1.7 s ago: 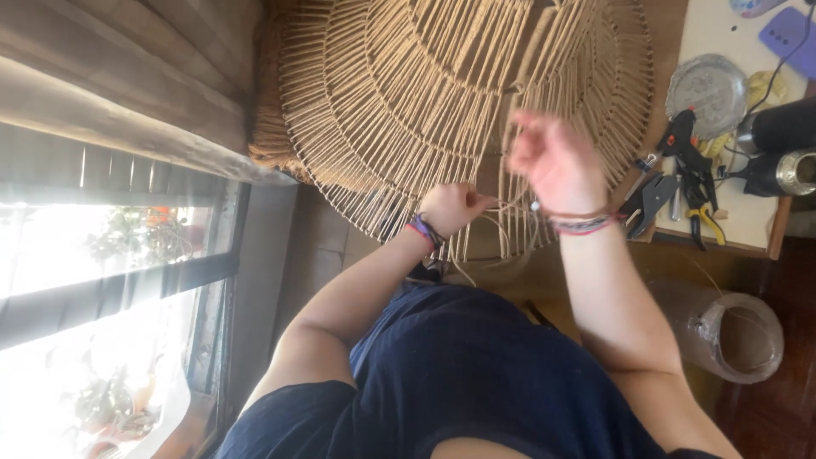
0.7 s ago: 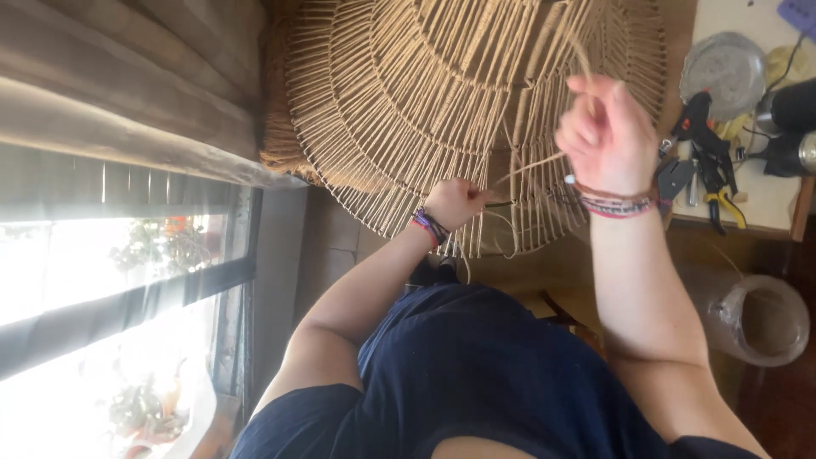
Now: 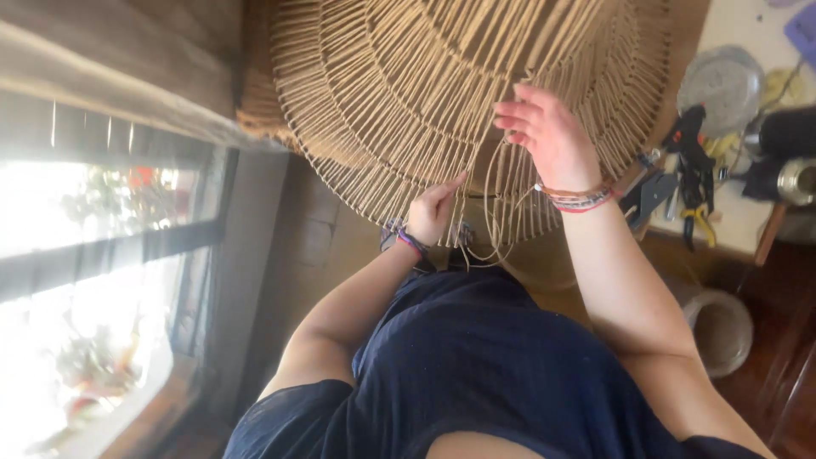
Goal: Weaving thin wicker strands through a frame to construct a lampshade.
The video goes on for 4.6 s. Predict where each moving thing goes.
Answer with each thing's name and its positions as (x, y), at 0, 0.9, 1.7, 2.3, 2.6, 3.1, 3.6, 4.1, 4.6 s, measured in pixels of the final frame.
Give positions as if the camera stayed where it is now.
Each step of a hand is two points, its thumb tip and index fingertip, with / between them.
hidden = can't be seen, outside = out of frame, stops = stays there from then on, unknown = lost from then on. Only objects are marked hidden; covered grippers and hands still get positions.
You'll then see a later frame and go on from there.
thin wicker strand: (490, 179) (520, 243) (483, 245) (488, 260) (511, 246) (515, 183) (493, 245) (494, 254) (498, 268)
left hand: (451, 190)/(465, 180) (503, 174)/(502, 165) (461, 183)/(499, 188) (468, 213)/(481, 247) (477, 236)/(457, 233) (473, 242)/(453, 236) (481, 239)/(467, 241) (460, 226)/(484, 228) (468, 243)/(457, 236)
right hand: (548, 106)/(516, 87) (486, 146)/(493, 140) (467, 262)/(459, 268) (514, 275)/(516, 290) (546, 203)/(520, 197) (527, 216)/(505, 217) (517, 185)/(514, 164) (539, 215)/(522, 234) (549, 223)/(540, 257)

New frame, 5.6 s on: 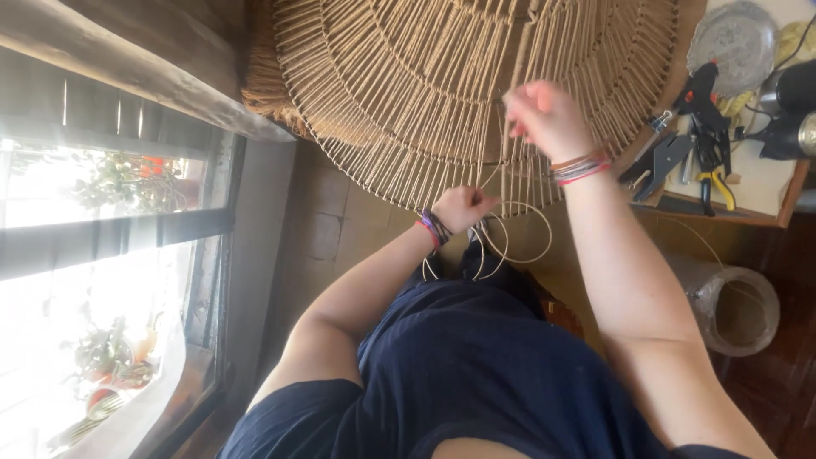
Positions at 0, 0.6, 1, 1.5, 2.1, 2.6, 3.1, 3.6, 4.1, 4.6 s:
thin wicker strand: (500, 210) (517, 226) (551, 234) (539, 198) (503, 205) (493, 188) (490, 217) (531, 261) (534, 218) (514, 259)
left hand: (500, 197)/(479, 214) (495, 183)/(502, 210) (471, 182)/(485, 190) (472, 168)/(471, 167) (478, 166)/(484, 169) (486, 163)/(493, 167) (468, 184)/(484, 181) (480, 187)/(493, 197) (494, 213)/(486, 221) (485, 201)/(501, 222)
right hand: (505, 93)/(509, 118) (520, 214)/(512, 211) (553, 183)/(537, 193) (568, 208)/(577, 208) (490, 171)/(480, 172) (482, 161)/(483, 164) (485, 236)/(484, 248) (536, 186)/(534, 203) (547, 139)/(537, 160) (524, 245)/(528, 245)

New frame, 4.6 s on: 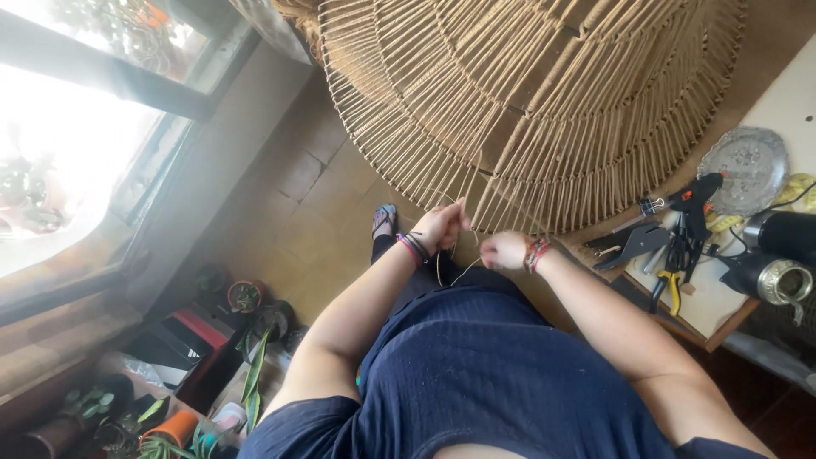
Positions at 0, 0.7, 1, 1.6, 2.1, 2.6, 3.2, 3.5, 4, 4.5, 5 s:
thin wicker strand: (465, 268) (474, 230) (467, 244) (470, 237) (486, 234) (497, 236) (466, 269) (475, 257) (450, 224) (465, 187) (430, 255)
left hand: (464, 199)/(470, 226) (472, 216)/(457, 230) (461, 192)/(469, 228) (477, 220)/(462, 236) (478, 225)/(456, 234) (469, 225)/(450, 229) (451, 221)/(449, 218) (446, 212)/(452, 208) (442, 221)/(447, 226) (471, 168)/(469, 174) (429, 227)/(451, 238)
right hand: (481, 259)/(485, 261) (500, 199)/(486, 186) (483, 259)/(483, 270) (483, 199)/(474, 208) (511, 165)/(494, 159) (543, 149)/(519, 140) (504, 270)/(496, 266) (491, 241)/(483, 232) (464, 225)/(458, 218) (452, 207)/(452, 202) (415, 276)/(414, 282)

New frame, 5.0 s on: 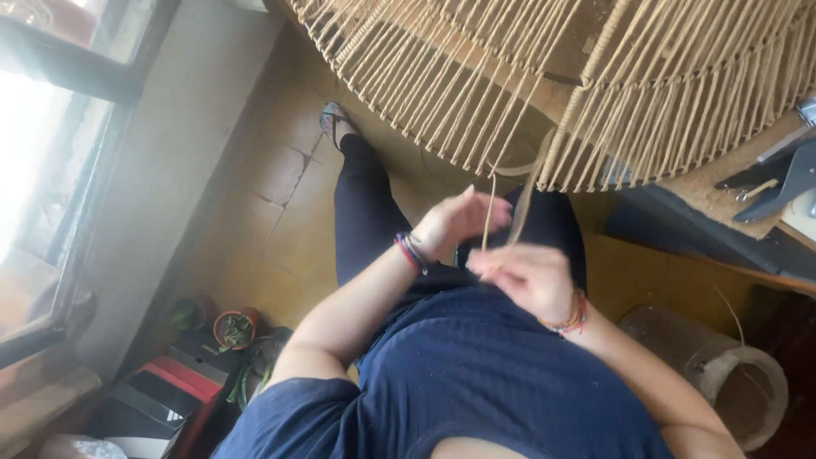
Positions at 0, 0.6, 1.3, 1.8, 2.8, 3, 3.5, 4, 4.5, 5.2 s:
thin wicker strand: (487, 229) (491, 235) (502, 197) (509, 236) (502, 213) (504, 203) (510, 228) (479, 185) (453, 120) (584, 36)
left hand: (473, 189)/(507, 201) (501, 210)/(483, 241) (508, 201)/(502, 209) (501, 210)/(493, 233) (500, 204)/(494, 199) (507, 210)/(487, 223) (502, 211)/(476, 213) (479, 157)/(479, 171) (490, 113)/(489, 108) (490, 156)/(477, 119)
right hand: (478, 267)/(477, 276) (518, 242)/(515, 225) (517, 229)/(516, 240) (526, 237)/(521, 225) (518, 234)/(508, 235) (531, 219)/(520, 208) (575, 212)/(529, 195) (518, 254)/(507, 196) (598, 76)/(585, 59) (574, 46)/(570, 45)

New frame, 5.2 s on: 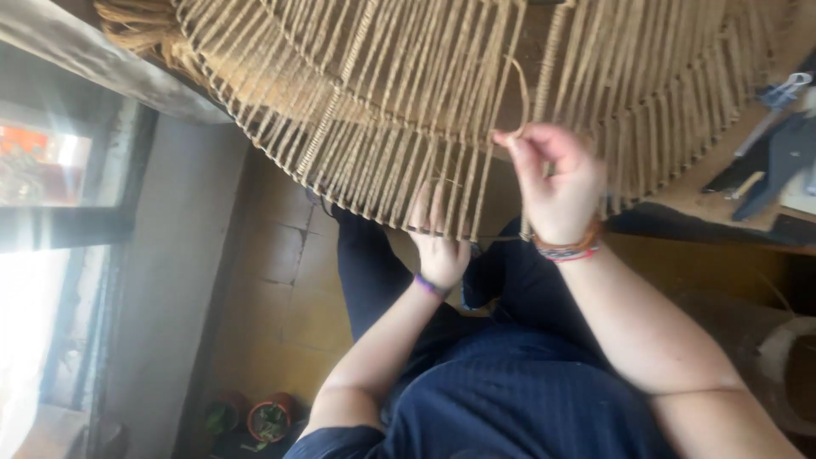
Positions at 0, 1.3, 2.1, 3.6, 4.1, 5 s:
thin wicker strand: (523, 108) (567, 155) (550, 269) (497, 221) (539, 225) (522, 161)
left hand: (470, 220)/(447, 192) (518, 272)/(507, 262) (528, 286)/(510, 291) (479, 236)/(499, 232) (511, 215)/(511, 244) (506, 242)/(514, 176)
right hand: (513, 135)/(510, 134) (605, 209)/(565, 244) (583, 213)/(542, 190) (497, 142)/(491, 156) (620, 110)/(600, 148) (564, 237)/(549, 235)

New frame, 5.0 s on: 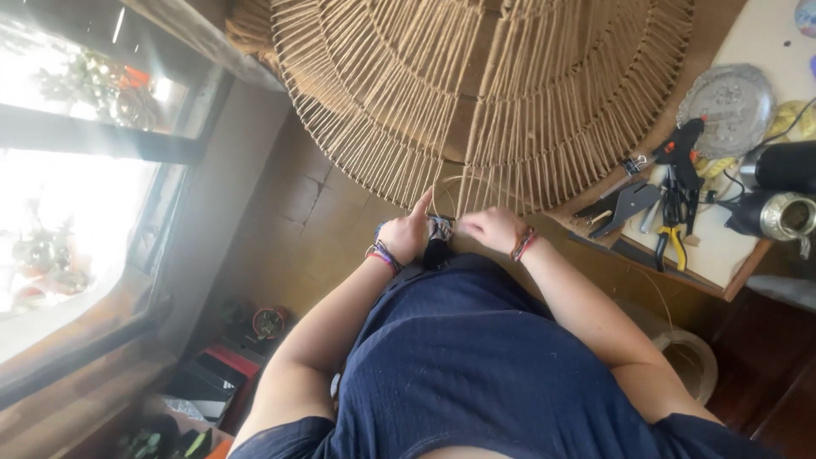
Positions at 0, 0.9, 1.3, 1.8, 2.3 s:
thin wicker strand: (446, 181) (455, 175) (455, 171) (434, 198) (439, 201)
black binder clip: (635, 164) (623, 154) (565, 158) (442, 158) (437, 164)
right hand: (465, 227)/(460, 225) (614, 154)/(638, 143) (570, 156)/(576, 162) (450, 159)/(450, 156) (438, 151)/(450, 156)

